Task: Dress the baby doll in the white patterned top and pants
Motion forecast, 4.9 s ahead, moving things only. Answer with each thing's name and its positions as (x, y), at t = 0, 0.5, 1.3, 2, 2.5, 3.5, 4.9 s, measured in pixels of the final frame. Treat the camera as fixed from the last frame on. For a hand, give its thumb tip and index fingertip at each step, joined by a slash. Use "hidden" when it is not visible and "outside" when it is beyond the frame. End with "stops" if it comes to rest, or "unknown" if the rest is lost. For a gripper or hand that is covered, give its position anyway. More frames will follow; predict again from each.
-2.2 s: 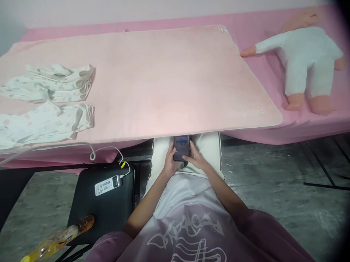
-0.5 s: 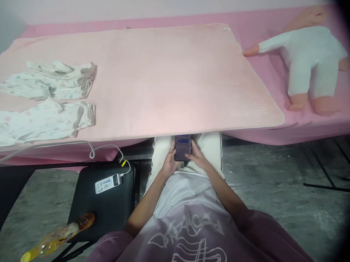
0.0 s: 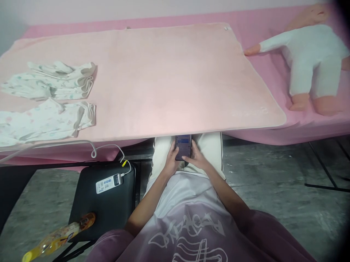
right hand: (182, 157)/(186, 136) (182, 157)/(186, 136) (184, 151)/(185, 136) (184, 151)/(185, 137) (184, 151)/(185, 137) (187, 151)/(185, 136) (183, 151)/(185, 136)

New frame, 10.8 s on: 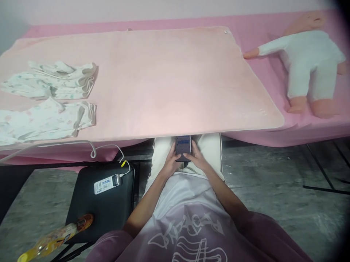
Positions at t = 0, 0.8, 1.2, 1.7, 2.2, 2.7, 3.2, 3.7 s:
left hand: (182, 154)/(176, 139) (180, 149)/(178, 138) (182, 151)/(176, 137) (178, 148)/(178, 139) (182, 152)/(176, 139) (177, 149)/(178, 139) stops

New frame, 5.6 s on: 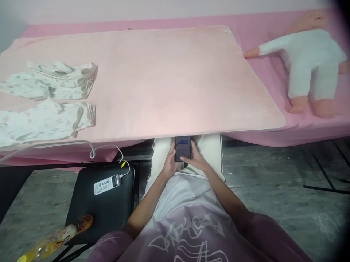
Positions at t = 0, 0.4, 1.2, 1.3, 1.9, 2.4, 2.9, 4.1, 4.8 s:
right hand: (181, 158)/(184, 138) (183, 153)/(185, 138) (184, 154)/(185, 137) (184, 154)/(184, 137) (185, 155)/(184, 137) (181, 158)/(184, 139) (184, 155)/(185, 138) (181, 158)/(184, 138) (182, 150)/(181, 138)

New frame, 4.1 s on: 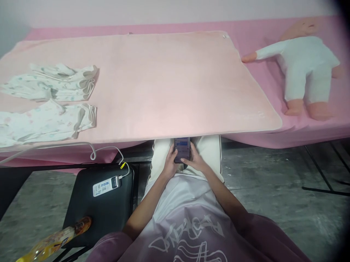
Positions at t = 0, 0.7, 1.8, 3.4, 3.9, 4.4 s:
dark smartphone: (182, 150) (181, 151) (165, 146) (161, 151) stops
white patterned baby top: (66, 79) (66, 79) (66, 79) hidden outside (259, 107)
left hand: (177, 149)/(178, 141) (171, 147)/(176, 142) (157, 149)/(156, 139) unknown
right hand: (181, 159)/(184, 140) (182, 151)/(181, 139) unknown

